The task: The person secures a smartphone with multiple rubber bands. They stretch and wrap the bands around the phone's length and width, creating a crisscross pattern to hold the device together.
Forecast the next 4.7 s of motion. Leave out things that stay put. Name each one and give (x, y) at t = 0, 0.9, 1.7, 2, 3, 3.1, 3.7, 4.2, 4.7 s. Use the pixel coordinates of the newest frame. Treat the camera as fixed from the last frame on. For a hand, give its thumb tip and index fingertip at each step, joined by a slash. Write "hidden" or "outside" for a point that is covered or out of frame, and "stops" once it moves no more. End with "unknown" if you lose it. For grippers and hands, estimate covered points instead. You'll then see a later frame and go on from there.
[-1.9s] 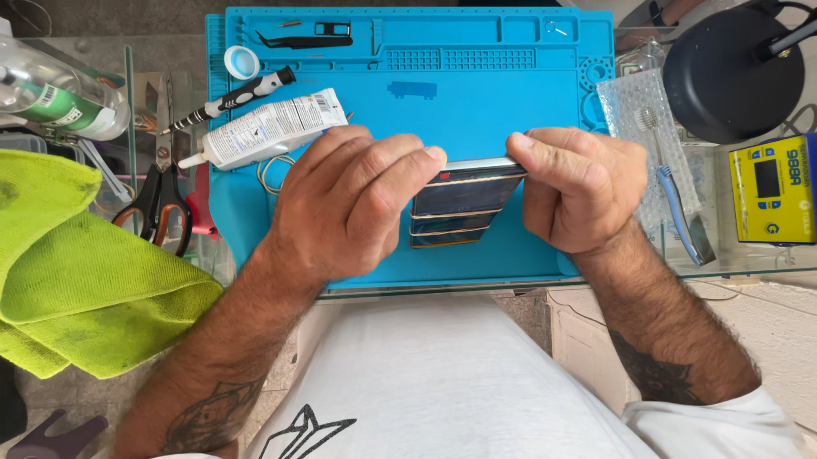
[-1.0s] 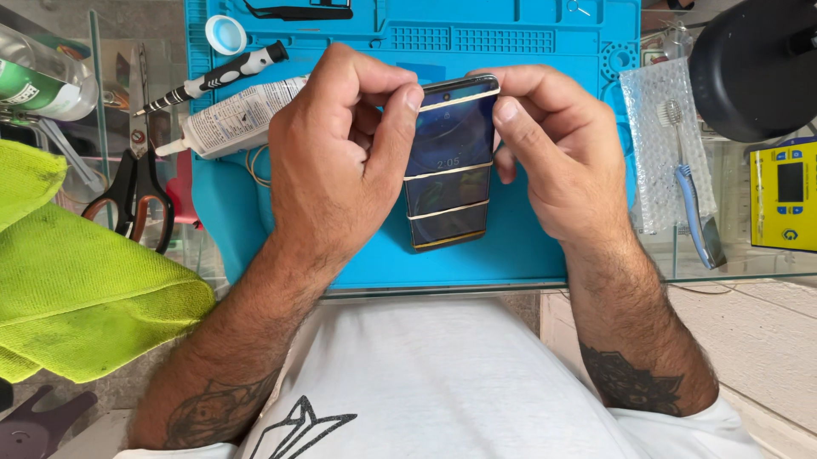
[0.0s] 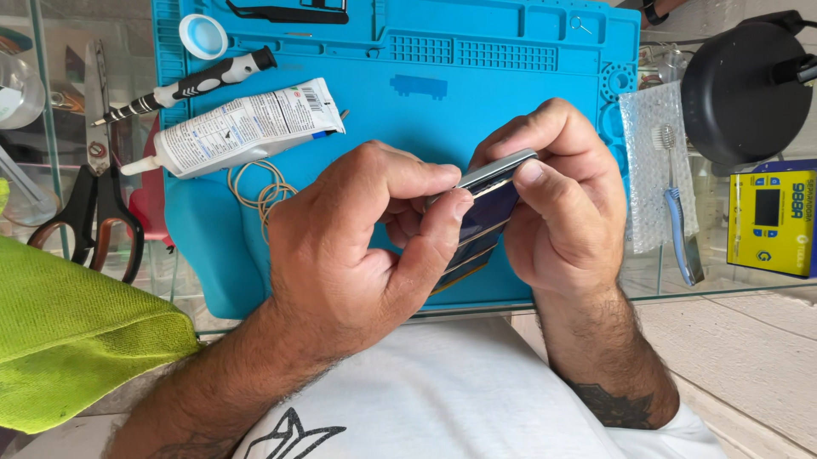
smartphone: (479, 217) (458, 227) (442, 226) (453, 237) (534, 273) (539, 276) (505, 279) (441, 311) outside
left hand: (457, 191)/(447, 183) (437, 175)/(431, 166) (410, 174)/(398, 164) (432, 191)/(418, 186) (509, 313)/(497, 284) (507, 311)/(500, 286) (513, 323)/(485, 263) (457, 420)/(448, 286) outside/(94, 351)
right hand: (523, 162)/(504, 157) (489, 155)/(467, 151) (471, 161)/(448, 151) (486, 174)/(453, 162) (556, 269)/(526, 255) (560, 273)/(533, 259) (560, 264)/(528, 248) (493, 301)/(453, 274) (293, 199)/(292, 166)

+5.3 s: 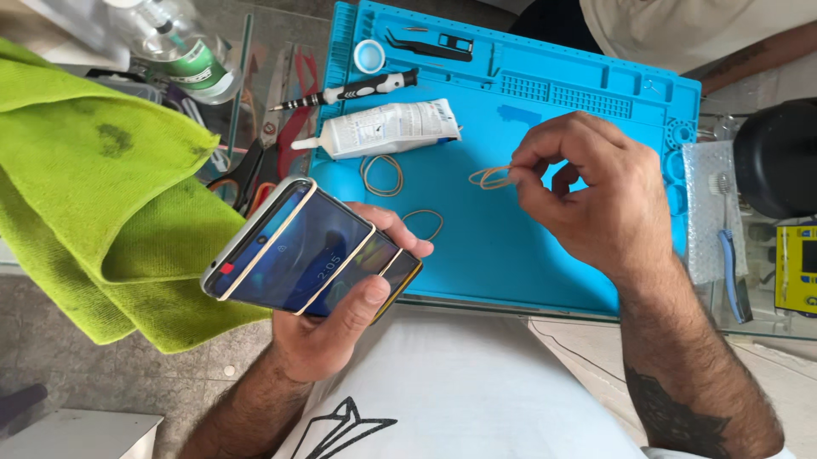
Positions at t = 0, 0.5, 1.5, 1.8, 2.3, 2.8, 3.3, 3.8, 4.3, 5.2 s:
smartphone: (313, 255) (447, 235) (456, 247) (463, 250) (475, 215) (512, 264) (484, 249) (476, 246) (499, 252) (532, 325)
tan rubber band: hidden hidden hidden hidden hidden hidden hidden hidden (599, 192) (621, 286)
left hand: (376, 279)/(376, 225) (489, 262)/(503, 229) (485, 279)/(514, 258) (492, 271)/(517, 260) (505, 231)/(519, 212) (523, 277)/(526, 209) (492, 247)/(492, 192) (479, 238)/(485, 190) (508, 253)/(510, 195) (526, 351)/(553, 278)
right hand: (523, 168)/(522, 167) (543, 195)/(540, 197) (534, 235)/(494, 192) (539, 234)/(531, 236) (565, 215)/(570, 211) (579, 233)/(573, 239) (573, 208)/(582, 201) (586, 193)/(581, 194) (609, 200)/(610, 203) (635, 302)/(618, 311)

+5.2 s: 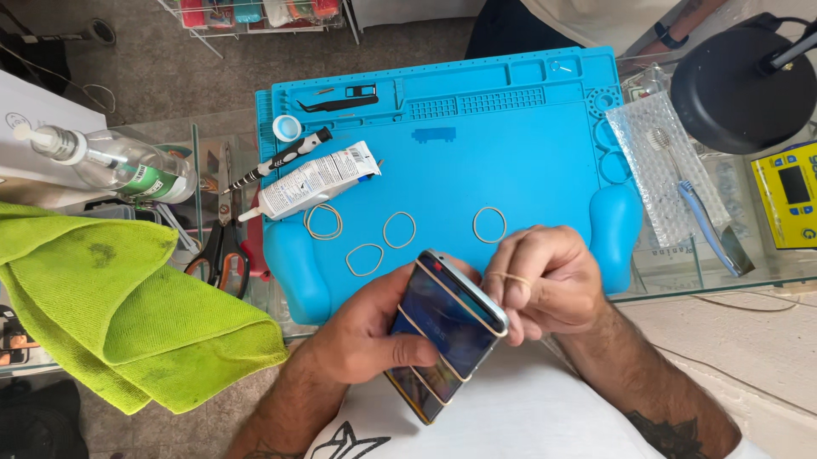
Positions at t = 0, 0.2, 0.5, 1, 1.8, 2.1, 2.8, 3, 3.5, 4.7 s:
smartphone: (442, 331) (446, 336) (461, 329) (428, 301) (438, 338) (410, 328) (408, 287) (410, 286) (435, 288) (414, 277)
tan rubber band: (508, 278) (535, 241) (465, 290) (451, 298) (438, 336) (416, 305) (447, 268) (469, 267) (476, 261) (409, 249)
left hand: (435, 357)/(460, 283) (452, 351)/(461, 289) (473, 354)/(441, 290) (437, 317)/(424, 271) (435, 328)/(433, 298) (398, 297)/(397, 274) (392, 288)/(371, 263) (396, 288)/(368, 266) (435, 288)/(419, 247) (394, 243)/(411, 213)
right hand: (518, 291)/(516, 302) (557, 267)/(524, 253) (463, 332)/(443, 279) (456, 339)/(447, 263) (439, 351)/(464, 317) (469, 305)/(496, 318) (541, 210)/(551, 200) (520, 226)/(549, 183) (486, 303)/(450, 239) (451, 262)/(457, 236)

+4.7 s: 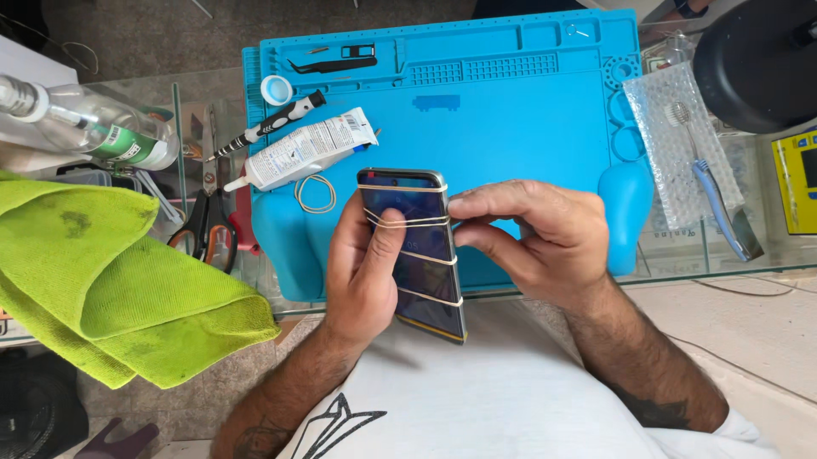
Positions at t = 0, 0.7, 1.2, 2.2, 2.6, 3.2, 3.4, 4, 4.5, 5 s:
smartphone: (414, 252) (431, 310) (432, 314) (451, 309) (449, 309) (449, 309) (448, 303) (445, 230) (406, 222) (406, 219)
tan rubber band: (408, 222) (426, 282) (428, 288) (449, 288) (446, 289) (447, 293) (447, 286) (445, 207) (406, 188) (406, 187)
left hand: (393, 215)/(412, 182) (434, 293)/(425, 258) (428, 287)/(426, 262) (396, 277)/(414, 302) (399, 301)/(400, 280) (399, 298)/(400, 300) (391, 289)/(390, 278) (411, 267)/(431, 230) (380, 243)/(409, 214) (381, 242)/(407, 210)
right hand: (454, 237)/(462, 208) (474, 299)/(472, 298) (475, 308)/(470, 311) (488, 276)/(474, 270) (484, 277)/(470, 275) (479, 282)/(468, 280) (481, 270)/(469, 273) (490, 200)/(481, 193) (442, 215)/(428, 187) (429, 293)/(423, 290)

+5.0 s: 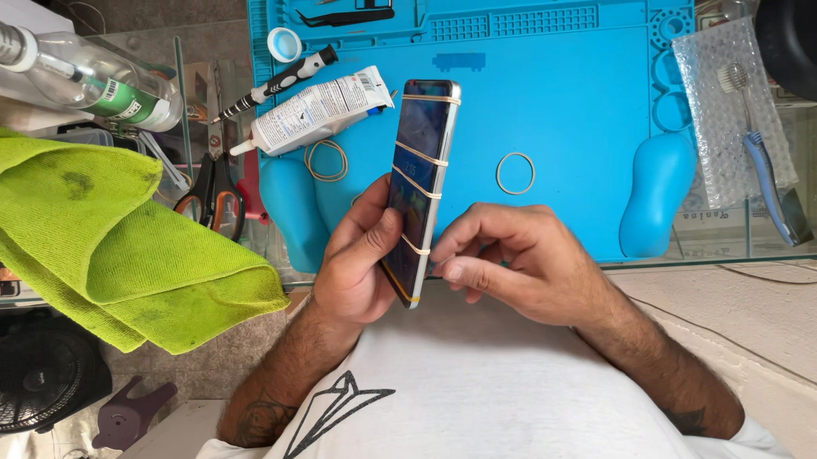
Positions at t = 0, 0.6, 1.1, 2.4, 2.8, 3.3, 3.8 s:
smartphone: (420, 189) (395, 179) (438, 244) (408, 266) (425, 242) (416, 204) (374, 108)
tan rubber band: (421, 154) (380, 172) hidden hidden hidden hidden hidden
tan rubber band: (516, 173) (516, 173) hidden hidden (511, 181) (450, 223) (506, 145)
left hand: (393, 212)/(422, 179) (428, 287)/(360, 183) (441, 290)/(445, 191) (407, 359)/(441, 258) (417, 256)/(429, 182) (397, 216)/(390, 166) (408, 149)/(287, 58)
right hand: (443, 269)/(437, 266) (497, 200)/(492, 206) (484, 197)/(485, 203) (564, 244)/(562, 256) (505, 270)/(472, 176) (448, 267)/(478, 212) (663, 296)/(689, 212)

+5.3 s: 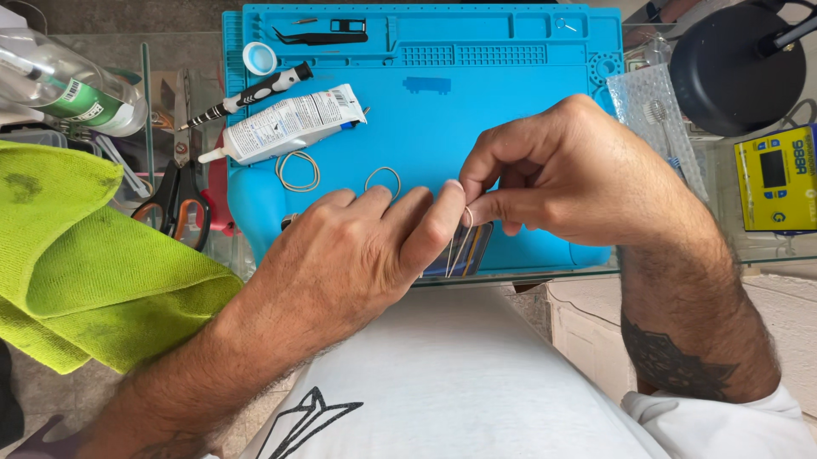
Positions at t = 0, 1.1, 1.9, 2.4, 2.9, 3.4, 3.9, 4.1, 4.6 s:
smartphone: (434, 255) (431, 283) (278, 210) (379, 203) (386, 205) (391, 236) (393, 233) (388, 235) (186, 174)
tan rubber band: hidden hidden hidden hidden hidden (409, 266) (359, 248) (336, 240) (269, 216)
tan rubber band: (460, 242) (458, 283) (243, 171) (377, 196) (385, 194) (388, 202) (388, 217) (379, 229) (151, 145)
tan rubber band: (382, 181) (382, 181) (391, 179) (437, 128) (417, 129) (423, 143) (428, 164) (419, 198) (419, 228)
left hand: (417, 217)/(454, 191) (423, 323)/(476, 210) (287, 220)/(258, 173) (401, 211)/(369, 185) (402, 214)/(372, 176) (414, 230)/(381, 188) (415, 238)/(389, 193) (416, 239)/(383, 202) (209, 171)/(102, 103)
right hand: (465, 221)/(461, 209) (480, 234)/(468, 234) (419, 190)/(420, 180) (462, 168)/(459, 164) (438, 159)/(440, 144) (450, 154)/(428, 143) (434, 206)/(420, 168) (408, 234)/(422, 192) (412, 256)/(443, 213)

